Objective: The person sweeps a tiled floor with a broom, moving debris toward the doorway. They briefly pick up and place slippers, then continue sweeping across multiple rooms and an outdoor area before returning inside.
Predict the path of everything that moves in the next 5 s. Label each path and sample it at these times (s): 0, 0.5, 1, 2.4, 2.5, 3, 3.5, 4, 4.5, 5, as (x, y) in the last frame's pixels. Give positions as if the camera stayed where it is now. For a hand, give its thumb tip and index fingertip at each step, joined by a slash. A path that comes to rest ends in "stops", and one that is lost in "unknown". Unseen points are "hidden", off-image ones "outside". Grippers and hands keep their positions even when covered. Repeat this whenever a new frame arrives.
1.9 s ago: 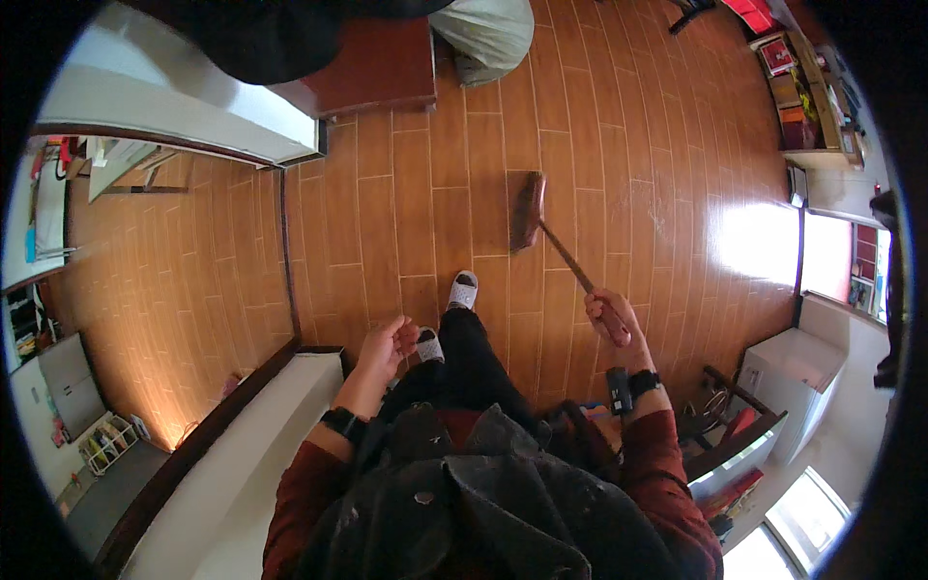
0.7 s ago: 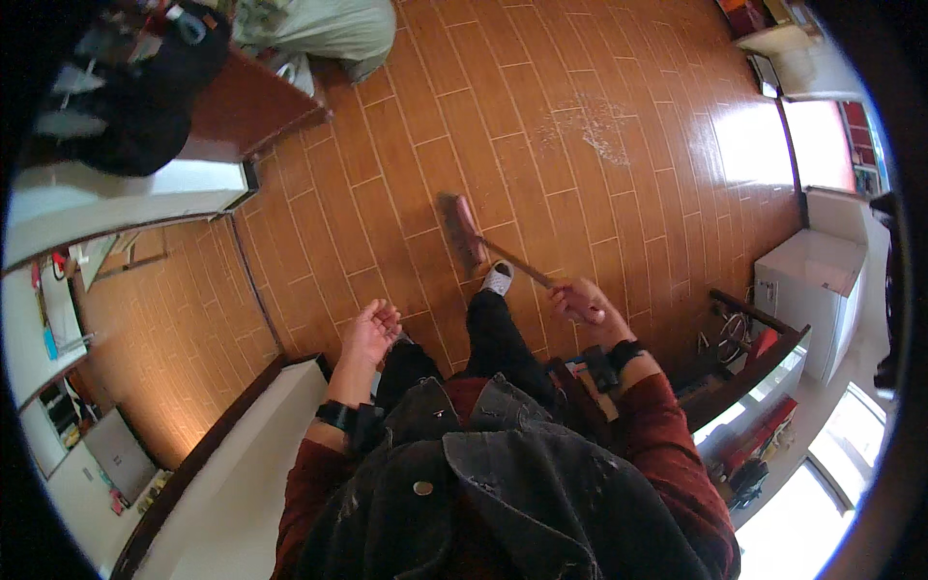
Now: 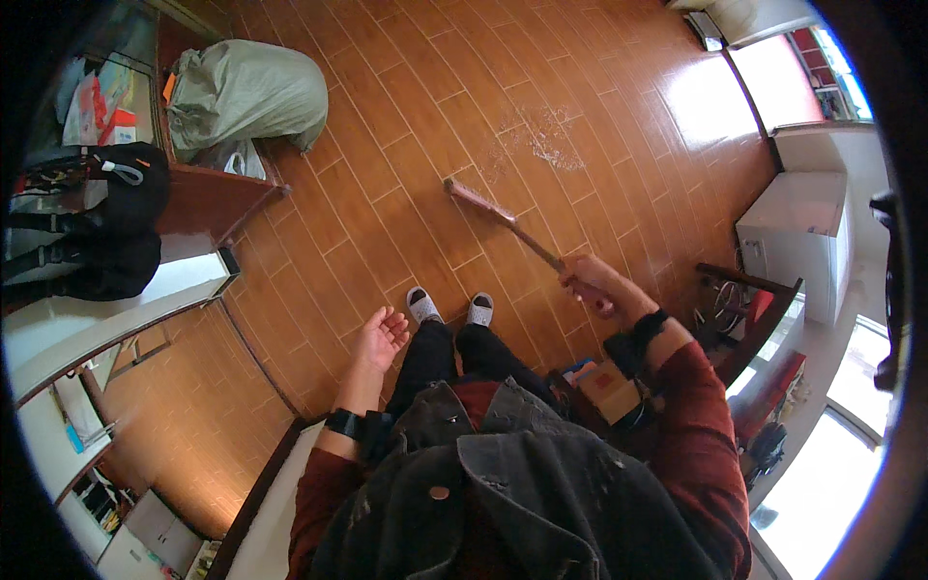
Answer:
pink broom with metal handle: (518, 232) (458, 263) (449, 206) (404, 94) (387, 79) (496, 68) (519, 40) (505, 55) (512, 255) (545, 177)
left hand: (382, 308)/(390, 309) (360, 283)/(369, 286) (359, 253)/(368, 256) (394, 84)/(394, 90) (400, 85)/(402, 92) (415, 38)/(419, 44) outside (501, 8)/(496, 10) (524, 41)/(519, 44) (528, 40)/(521, 43)
right hand: (561, 276)/(559, 277) (511, 317)/(510, 316) (492, 221)/(495, 228) (458, 128)/(453, 129) (434, 106)/(430, 110) (533, 100)/(530, 102) (524, 78)/(522, 80) (460, 80)/(466, 90) (486, 247)/(477, 242) (499, 139)/(500, 152)

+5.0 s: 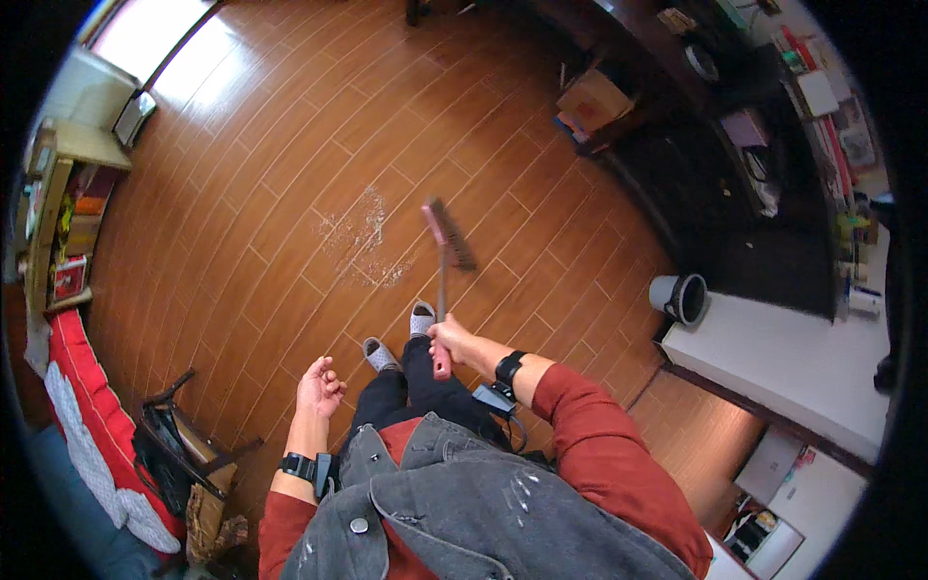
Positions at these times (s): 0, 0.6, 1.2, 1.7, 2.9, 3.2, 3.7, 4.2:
pink broom with metal handle: (442, 268) (462, 294) (610, 202) (527, 186) (423, 67) (387, 81) (384, 227) (377, 249)
left hand: (320, 357)/(327, 361) (337, 327)/(341, 330) (411, 267)/(417, 271) (427, 283)/(431, 285) (397, 209)/(404, 204) (425, 230)/(431, 224) (434, 303)/(438, 294) (425, 318)/(428, 309)
right hand: (430, 330)/(436, 320) (449, 328)/(454, 336) (608, 236)/(605, 242) (521, 229)/(522, 229) (471, 64)/(469, 66) (418, 91)/(418, 90) (424, 220)/(423, 219) (414, 218)/(413, 218)

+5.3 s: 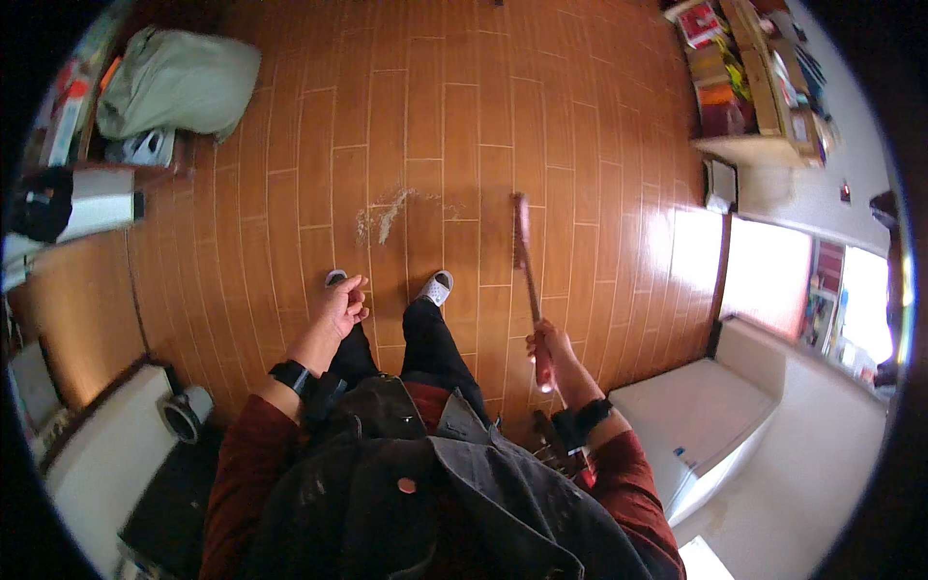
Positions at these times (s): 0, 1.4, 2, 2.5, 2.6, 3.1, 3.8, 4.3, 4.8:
pink broom with metal handle: (529, 280) (403, 285) (436, 243) (463, 102) (450, 109) (408, 222) (427, 248) (507, 196) (440, 187)
left hand: (356, 275)/(363, 283) (295, 324)/(301, 328) (307, 293)/(315, 297) (352, 304)/(360, 305) (361, 316)/(369, 316) (374, 349)/(379, 347) (366, 373)/(373, 371) (369, 342)/(375, 343) (362, 306)/(370, 304)
right hand: (539, 323)/(537, 327) (421, 313)/(420, 327) (482, 290)/(482, 302) (481, 128)/(482, 128) (466, 136)/(467, 136) (450, 269)/(444, 257) (461, 275)/(460, 273) (532, 220)/(534, 225) (471, 210)/(472, 218)

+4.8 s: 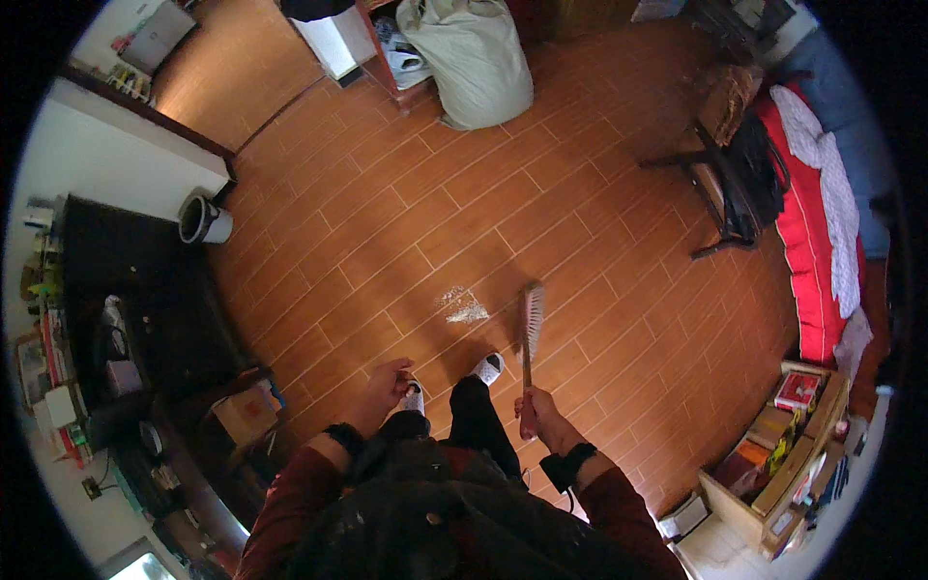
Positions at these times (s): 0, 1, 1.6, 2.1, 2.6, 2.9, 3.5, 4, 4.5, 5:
pink broom with metal handle: (528, 352) (463, 324) (458, 342) (404, 265) (385, 103) (365, 89) (374, 129) (376, 149) (357, 167) (320, 118)
left hand: (403, 360)/(409, 364) (359, 394)/(365, 396) (326, 394)/(331, 396) (290, 354)/(296, 355) (282, 285)/(288, 286) (284, 269)/(290, 269) (286, 293)/(293, 291) (279, 303)/(285, 301) (275, 234)/(280, 234) (249, 188)/(253, 191)
right hand: (527, 387)/(522, 391) (497, 383)/(498, 360) (497, 399)/(498, 381) (437, 302)/(438, 312) (384, 124)/(385, 129) (362, 108)/(361, 115) (406, 124)/(406, 122) (409, 151)/(413, 152) (401, 178)/(410, 185) (330, 146)/(333, 154)

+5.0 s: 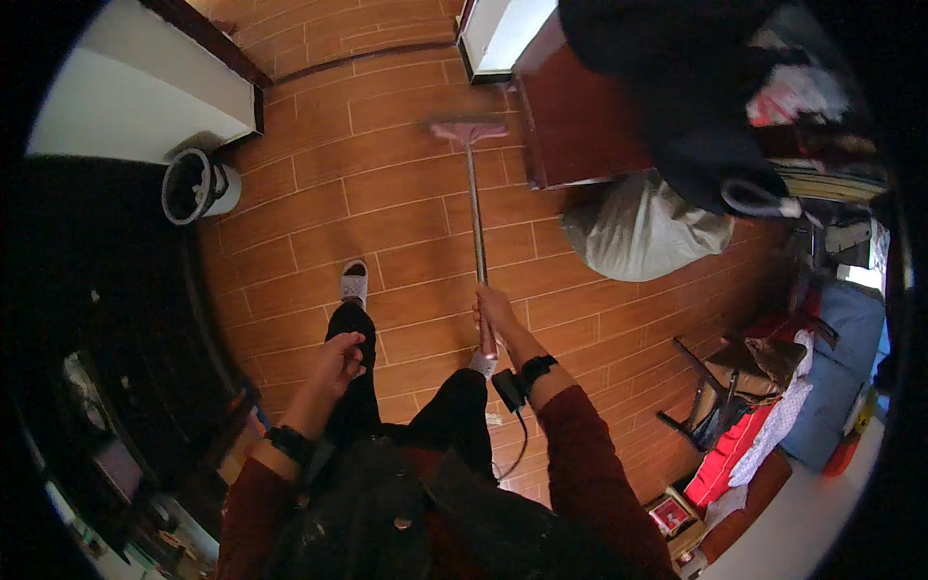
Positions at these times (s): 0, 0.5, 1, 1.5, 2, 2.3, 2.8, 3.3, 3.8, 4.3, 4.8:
pink broom with metal handle: (476, 210) (465, 165) (438, 160) (433, 218) (484, 241) (541, 349) (512, 471) (514, 495) (503, 396) (414, 48) outside
left hand: (351, 336)/(357, 341) (276, 293)/(283, 298) (276, 272)/(282, 279) (286, 262)/(289, 268) (339, 291)/(339, 298) (424, 317)/(421, 327) (508, 390)/(500, 396) (513, 366)/(508, 371) (413, 219)/(410, 230) (269, 43)/(276, 43) outside
right hand: (479, 285)/(477, 299) (432, 204)/(421, 214) (402, 213)/(389, 221) (421, 297)/(405, 308) (479, 301)/(471, 303) (519, 399)/(512, 400) (468, 513)/(467, 510) (480, 528)/(478, 526) (501, 462)/(497, 465) (462, 70)/(453, 77) outside

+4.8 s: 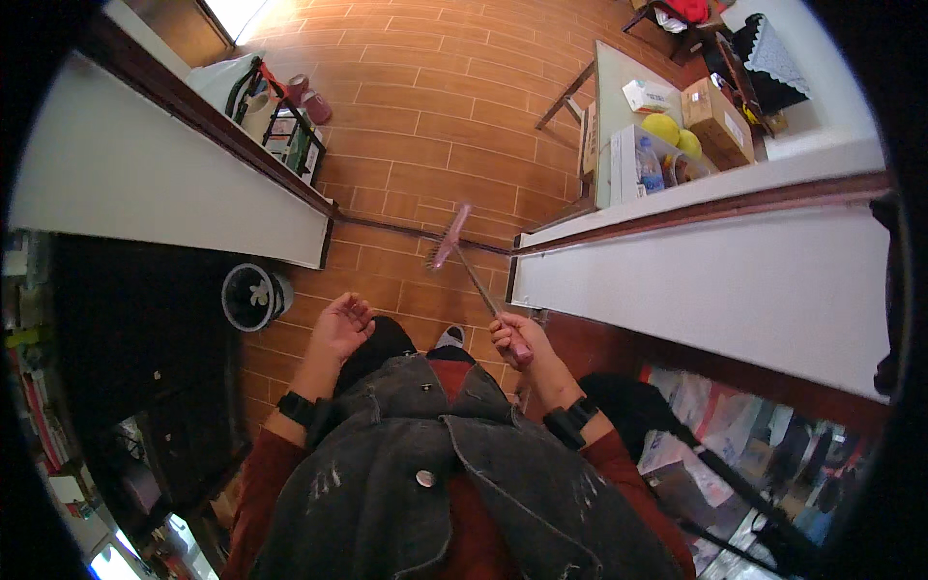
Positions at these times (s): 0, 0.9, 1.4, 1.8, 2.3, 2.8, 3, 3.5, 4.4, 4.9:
pink broom with metal handle: (471, 274) (477, 147) (485, 94) (511, 75) (500, 76) (479, 47) (512, 84) (552, 124) outside (500, 10)
left hand: (346, 295)/(353, 299) (345, 137)/(350, 139) (359, 88)/(362, 90) (388, 53)/(392, 55) (392, 45)/(393, 47) (401, 32)/(399, 32) (403, 42)/(400, 42) (391, 68)/(394, 75) (371, 24)/(376, 27) outside
right hand: (502, 316)/(500, 321) (505, 184)/(505, 187) (500, 110)/(502, 113) (521, 99)/(521, 102) (489, 86)/(489, 85) (477, 57)/(482, 67) (496, 96)/(503, 101) (535, 129)/(535, 130) (453, 1)/(454, 3) (503, 10)/(508, 9)

